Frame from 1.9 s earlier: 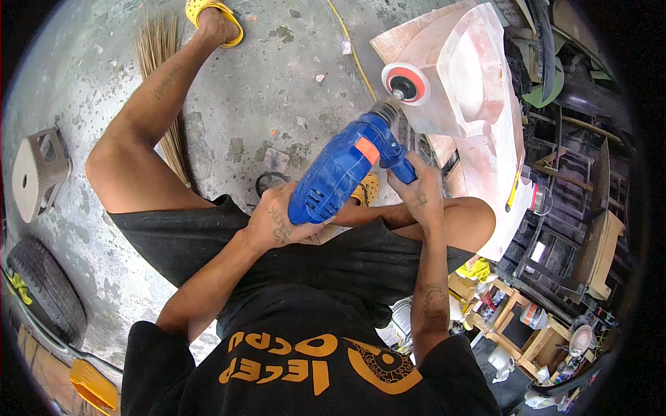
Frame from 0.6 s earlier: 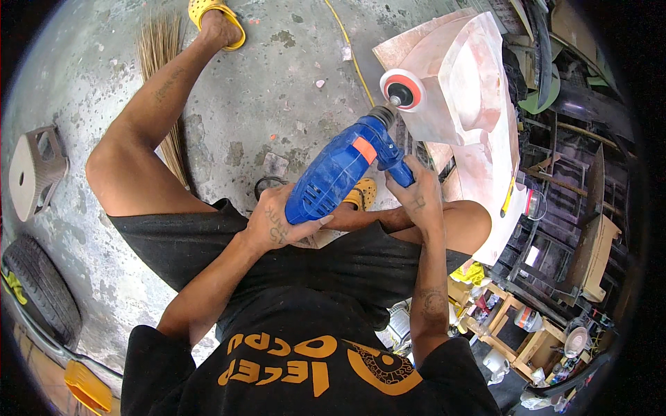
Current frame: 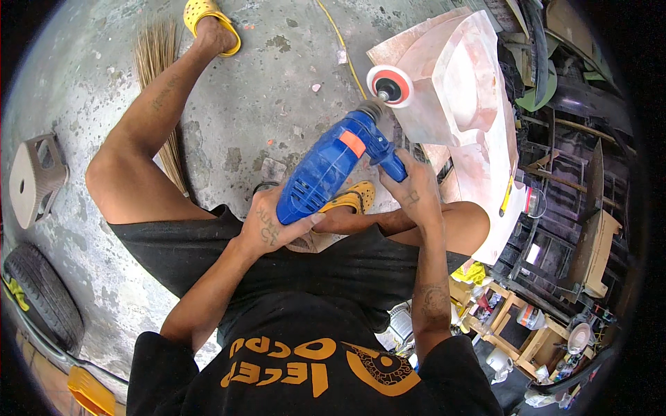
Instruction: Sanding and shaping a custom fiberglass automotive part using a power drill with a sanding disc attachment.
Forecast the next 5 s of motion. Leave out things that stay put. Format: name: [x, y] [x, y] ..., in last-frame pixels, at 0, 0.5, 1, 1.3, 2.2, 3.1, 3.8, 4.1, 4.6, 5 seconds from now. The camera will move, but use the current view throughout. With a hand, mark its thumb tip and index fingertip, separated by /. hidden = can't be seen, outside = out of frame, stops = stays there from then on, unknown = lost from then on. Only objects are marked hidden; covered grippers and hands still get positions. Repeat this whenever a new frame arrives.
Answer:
blue power drill with sanding disc: [334, 159] [321, 146] [338, 141] [339, 143] [317, 108] stops
left hand: [319, 218]/[305, 202] [303, 214]/[295, 197] [311, 216]/[299, 192] [311, 219]/[297, 192] [279, 176]/[263, 154] [275, 168]/[258, 141] [275, 166]/[258, 143] [275, 166]/[259, 142] [274, 169]/[260, 146] [278, 171]/[262, 148]
right hand: [383, 172]/[391, 163] [378, 156]/[389, 142] [390, 153]/[399, 143] [389, 159]/[401, 146] [370, 142]/[387, 139] stops

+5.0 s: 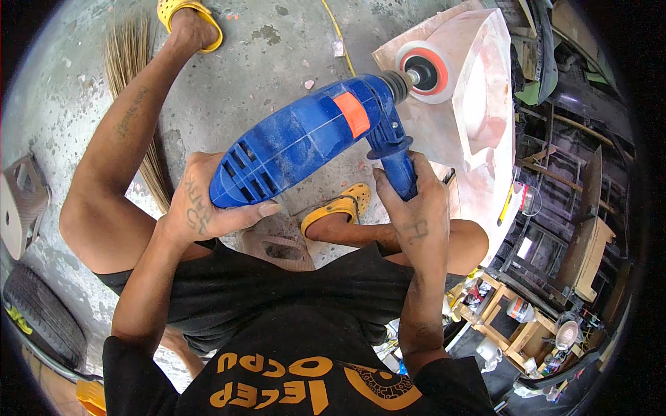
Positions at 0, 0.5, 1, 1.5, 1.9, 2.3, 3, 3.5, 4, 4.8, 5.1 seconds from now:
blue power drill with sanding disc: [319, 130] [317, 127] [320, 131] [319, 132] [316, 133] [319, 134] [324, 143] [330, 161] [331, 155] [334, 167] [342, 177]
left hand: [271, 212]/[250, 181] [271, 210]/[252, 182] [273, 214]/[253, 186] [274, 215]/[252, 188] [272, 214]/[253, 190] [275, 213]/[254, 192] [282, 225]/[263, 202] [299, 245]/[276, 220] [301, 238]/[280, 215] [310, 253]/[286, 230] [318, 259]/[292, 237]
right hand: [379, 174]/[395, 163] [378, 168]/[394, 161] [380, 174]/[396, 159] [378, 173]/[395, 163] [378, 171]/[395, 162] [377, 170]/[392, 158] [383, 177]/[398, 167] [393, 189]/[405, 176] [394, 185]/[408, 171] [398, 192]/[410, 184] [406, 198]/[419, 190]

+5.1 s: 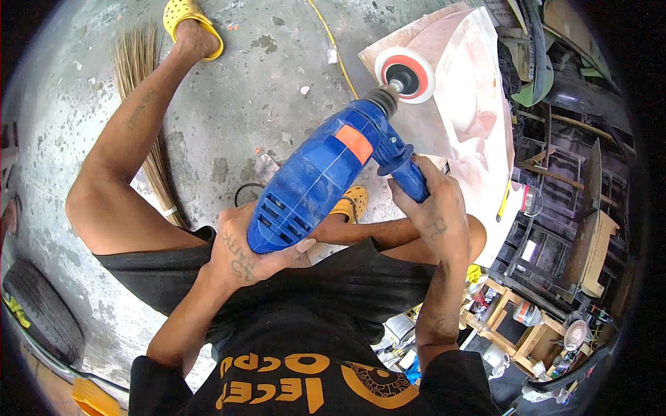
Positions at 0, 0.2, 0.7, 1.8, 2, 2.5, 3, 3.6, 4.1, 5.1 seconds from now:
blue power drill with sanding disc: [331, 164] [330, 168] [331, 169] [332, 174] [334, 179] [334, 183] [333, 183] [334, 182] [333, 180] [318, 170]
left hand: [307, 244]/[284, 224] [310, 248]/[287, 226] [312, 250]/[288, 227] [312, 254]/[290, 230] [314, 258]/[292, 233] [317, 258]/[296, 236] [314, 258]/[292, 237] [313, 257]/[291, 235] [312, 255]/[292, 234] [302, 240]/[288, 217]
right hand: [395, 184]/[408, 177] [396, 186]/[408, 175] [398, 189]/[409, 176] [397, 194]/[408, 177] [400, 196]/[410, 179] [399, 199]/[410, 181] [396, 201]/[408, 183] [398, 200]/[410, 185] [397, 201]/[410, 186] [390, 191]/[403, 177]

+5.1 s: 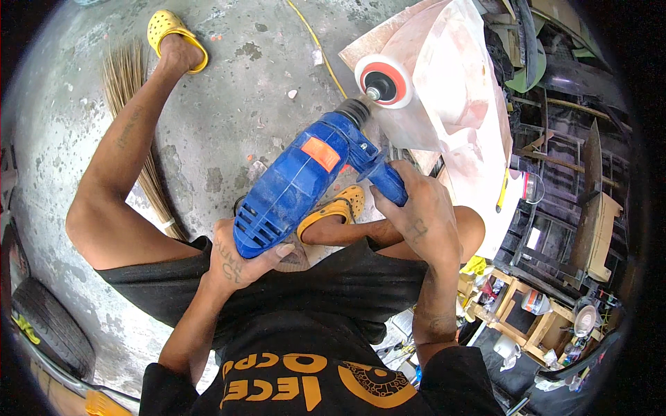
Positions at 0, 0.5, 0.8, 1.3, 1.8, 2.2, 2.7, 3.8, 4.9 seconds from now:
blue power drill with sanding disc: [304, 175] [308, 173] [304, 170] [306, 173] [299, 167] [302, 167] [295, 159] [316, 189] [316, 192]
left hand: [292, 245]/[278, 223] [293, 253]/[275, 230] [289, 247]/[273, 229] [289, 252]/[272, 232] [284, 241]/[269, 220] [287, 246]/[269, 224] [276, 238]/[260, 205] [306, 260]/[287, 238] [312, 263]/[291, 239]

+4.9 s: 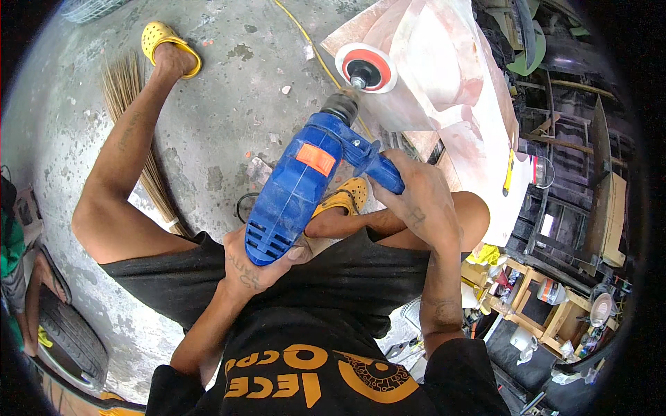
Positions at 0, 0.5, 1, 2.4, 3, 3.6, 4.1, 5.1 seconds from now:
blue power drill with sanding disc: [304, 179] [322, 193] [318, 190] [317, 192] [322, 194] [334, 201] [316, 186] [279, 177]
left hand: [304, 252]/[283, 229] [308, 259]/[289, 235] [305, 251]/[288, 225] [298, 256]/[284, 226] [300, 253]/[287, 227] [309, 259]/[295, 234] [301, 245]/[285, 225] [259, 231]/[252, 220]
right hand: [378, 182]/[383, 162] [383, 197]/[391, 173] [377, 191]/[385, 170] [372, 192]/[381, 175] [373, 198]/[383, 176] [382, 206]/[391, 194] [368, 188]/[376, 172] [326, 170]/[333, 157]

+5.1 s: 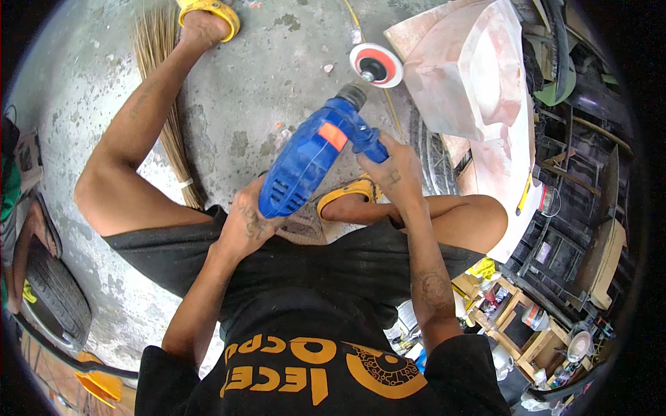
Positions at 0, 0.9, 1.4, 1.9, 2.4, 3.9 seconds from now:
blue power drill with sanding disc: [316, 153] [334, 151] [344, 163] [345, 168] [347, 171] [328, 152]
left hand: [287, 205]/[280, 192] [296, 201]/[294, 177] [301, 210]/[303, 182] [303, 214]/[303, 188] [306, 217]/[303, 191] [296, 201]/[293, 183]
right hand: [363, 155]/[371, 144] [373, 155]/[381, 143] [378, 165]/[385, 153] [380, 170]/[387, 157] [380, 174]/[388, 159] [370, 157]/[378, 144]

